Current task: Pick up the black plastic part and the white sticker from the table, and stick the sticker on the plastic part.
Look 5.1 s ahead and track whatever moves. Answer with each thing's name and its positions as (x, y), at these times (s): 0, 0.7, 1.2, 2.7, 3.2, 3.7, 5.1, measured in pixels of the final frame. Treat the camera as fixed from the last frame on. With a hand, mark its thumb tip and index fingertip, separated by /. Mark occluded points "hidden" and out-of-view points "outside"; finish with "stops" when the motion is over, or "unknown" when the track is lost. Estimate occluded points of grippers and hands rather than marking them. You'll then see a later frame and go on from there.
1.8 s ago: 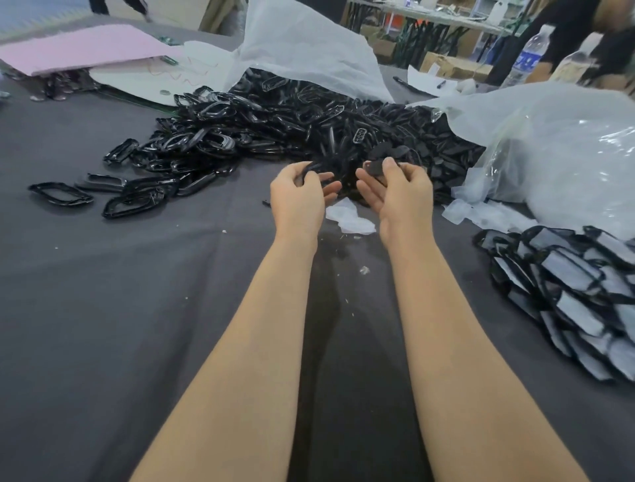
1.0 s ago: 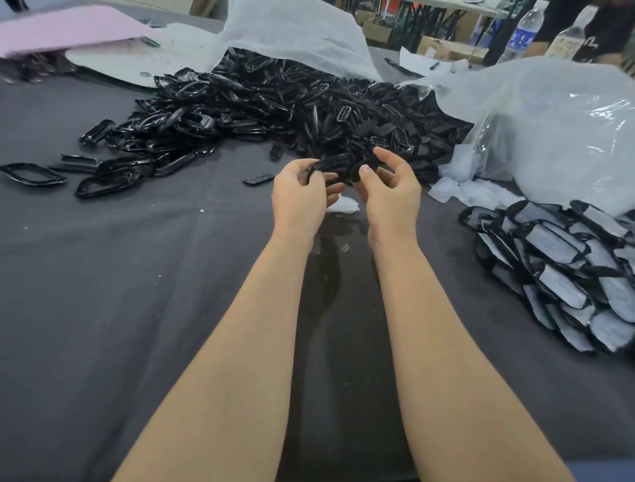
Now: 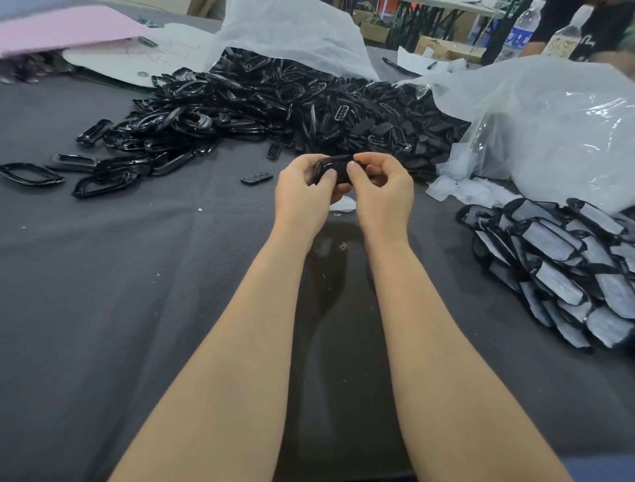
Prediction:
black oval plastic frame: (337, 168) (338, 174) (336, 173) (301, 156) (306, 155) (317, 128) (319, 159)
small black plastic insert: (340, 168) (340, 175) (339, 174) (304, 156) (309, 155) (320, 129) (321, 159)
translucent white sticker: (342, 204) (342, 204) (342, 204) (328, 191) (342, 172) (323, 191) (356, 170)
left hand: (327, 173)/(332, 159) (324, 175)/(330, 161) (323, 173)/(328, 164) (286, 160)/(286, 156) (291, 158)/(292, 151) (301, 140)/(305, 133) (302, 162)/(303, 151)
right hand: (352, 165)/(353, 159) (352, 170)/(358, 168) (354, 168)/(357, 164) (325, 196)/(336, 188) (360, 168)/(353, 168) (329, 175)/(330, 172) (356, 178)/(359, 157)

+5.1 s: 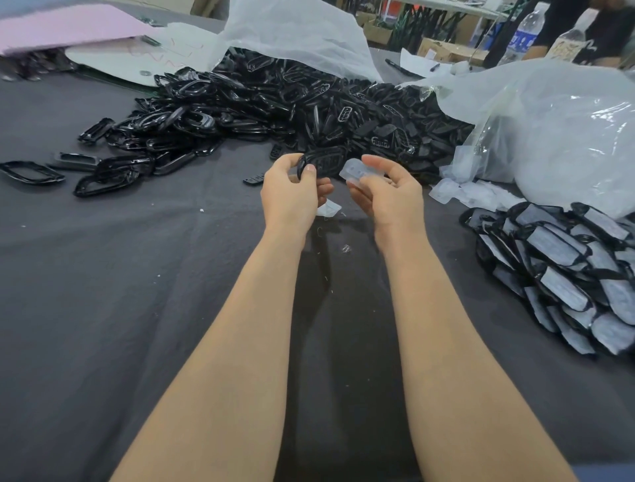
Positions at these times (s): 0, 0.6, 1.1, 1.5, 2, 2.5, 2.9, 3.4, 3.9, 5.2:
black oval plastic frame: (322, 161) (324, 163) (330, 166) (340, 166) (344, 170) (342, 172) (341, 173) (341, 173) (340, 175) (337, 168)
translucent white sticker: (359, 172) (365, 179) (350, 163) (348, 166) (345, 170) (345, 171) (344, 172) (345, 173) (344, 174) (341, 166)
left hand: (305, 164)/(307, 153) (306, 165)/(309, 155) (315, 169)/(323, 155) (328, 171)/(343, 158) (327, 168)/(332, 163) (331, 168)/(332, 162) (330, 170)/(331, 163) (332, 170)/(333, 164) (335, 173)/(334, 168) (337, 168)/(329, 161)
right hand: (359, 181)/(362, 159) (365, 184)/(361, 167) (364, 157)/(364, 154) (359, 165)/(358, 162) (357, 165)/(369, 157) (359, 164)/(361, 163) (360, 167)/(360, 165) (354, 171)/(351, 171) (352, 173)/(349, 181) (349, 175)/(347, 170)

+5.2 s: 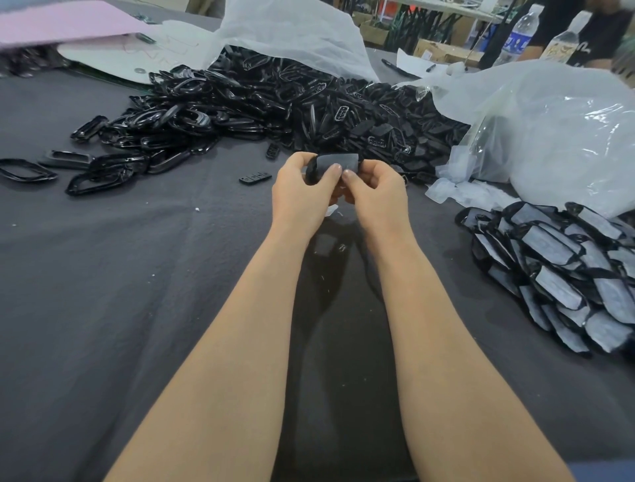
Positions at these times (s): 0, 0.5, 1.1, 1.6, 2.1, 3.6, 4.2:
black oval plastic frame: (333, 167) (337, 171) (339, 168) (332, 165) (342, 169) (338, 174) (341, 180)
translucent white sticker: (337, 164) (340, 167) (342, 164) (335, 160) (345, 166) (341, 172) (347, 180)
left hand: (333, 166)/(325, 160) (334, 170)/(334, 168) (340, 166)/(341, 165) (328, 163)/(331, 161) (339, 169)/(345, 164) (337, 171)/(341, 168) (336, 172)/(343, 173)
right hand: (345, 173)/(343, 168) (356, 169)/(359, 160) (353, 163)/(357, 158) (350, 160)/(352, 154) (360, 162)/(369, 159) (349, 168)/(351, 163) (360, 168)/(357, 168)

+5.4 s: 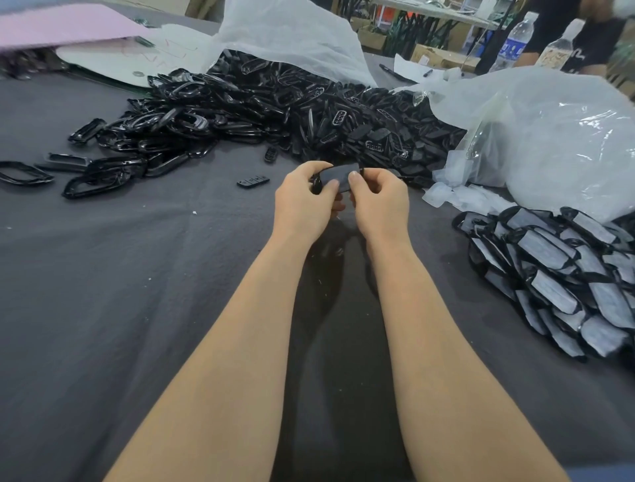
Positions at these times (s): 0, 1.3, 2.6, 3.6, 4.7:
left hand: (332, 177)/(333, 163) (325, 178)/(321, 162) (318, 168)/(320, 160) (326, 173)/(325, 166) (316, 170)/(321, 165)
right hand: (353, 171)/(351, 171) (348, 174)/(342, 172) (352, 179)/(338, 178) (342, 175)/(352, 172) (347, 177)/(349, 168)

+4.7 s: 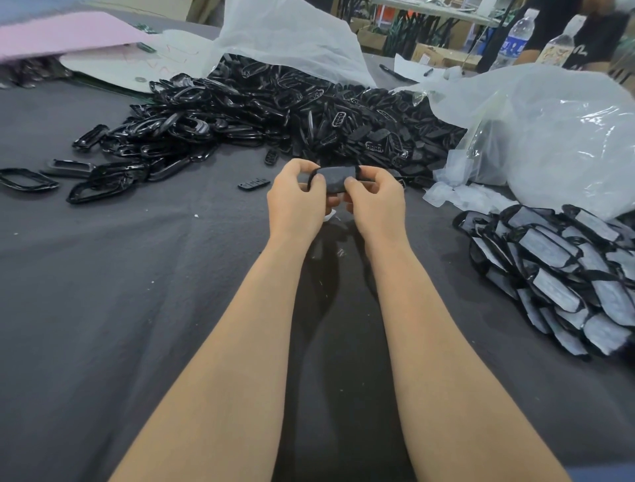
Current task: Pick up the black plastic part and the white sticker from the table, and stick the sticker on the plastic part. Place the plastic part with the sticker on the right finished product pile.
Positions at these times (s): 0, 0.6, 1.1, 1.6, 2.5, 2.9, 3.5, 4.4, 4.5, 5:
black oval plastic frame: (334, 179) (334, 177) (332, 176) (331, 175) (332, 177) (341, 175) (563, 232) hidden hidden hidden
translucent white sticker: (336, 178) (336, 175) (334, 175) (334, 174) (335, 176) (344, 174) (565, 233) hidden hidden hidden
black oval plastic frame: hidden hidden hidden hidden hidden hidden hidden (199, 145) (183, 146) (180, 122)
small black plastic insert: (254, 184) (254, 184) (254, 184) (254, 184) (254, 184) (254, 184) (254, 184) (254, 189) (257, 184) (271, 153)
left hand: (316, 172)/(321, 168) (322, 180)/(320, 163) (318, 180)/(316, 160) (317, 176)/(308, 162) (320, 179)/(319, 169) (330, 171)/(326, 165) (549, 219)/(532, 204) (209, 143)/(204, 132) (186, 143)/(179, 130) (169, 124)/(169, 110)
right hand: (347, 178)/(350, 170) (349, 180)/(350, 169) (351, 178)/(348, 171) (344, 181)/(347, 172) (348, 180)/(348, 173) (358, 174)/(357, 170) (600, 233)/(596, 234) (264, 192)/(265, 177) (256, 175)/(260, 159) (205, 132)/(192, 125)

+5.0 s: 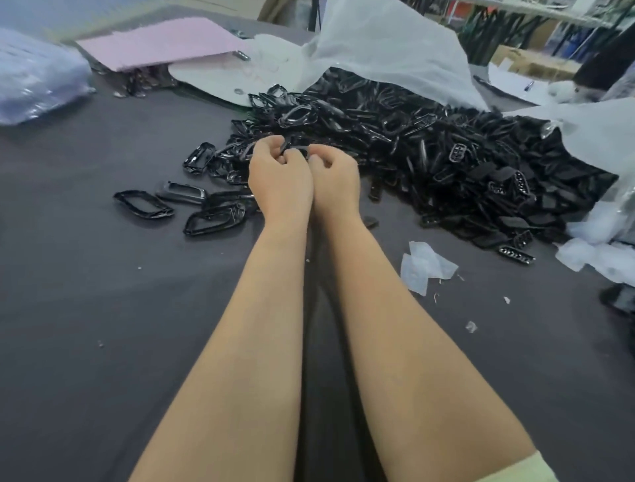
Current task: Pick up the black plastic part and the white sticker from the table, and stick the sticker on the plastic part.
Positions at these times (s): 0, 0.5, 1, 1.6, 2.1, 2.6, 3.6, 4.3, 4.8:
black oval plastic frame: (293, 149) (335, 158) (381, 191) (441, 220) (440, 225) (453, 224) (399, 198) (414, 203) (420, 207)
small black plastic insert: (387, 192) (413, 158) (444, 203) (498, 233) (461, 224) (458, 225) (402, 199) (418, 203) (424, 208)
translucent white sticker: (429, 263) (429, 263) (429, 263) (429, 263) (429, 263) (429, 263) (425, 259) (419, 261) (444, 244)
left hand: (283, 152)/(282, 136) (314, 160)/(320, 150) (355, 196)/(364, 189) (414, 218)/(425, 207) (424, 215)/(430, 210) (441, 223)/(445, 211) (379, 202)/(385, 196) (396, 201)/(400, 195) (401, 203)/(411, 196)
right hand: (315, 161)/(301, 151) (389, 180)/(380, 169) (441, 205)/(435, 187) (488, 229)/(502, 221) (465, 230)/(462, 206) (468, 224)/(470, 227) (413, 259)/(418, 238) (424, 242)/(420, 240) (450, 229)/(442, 234)

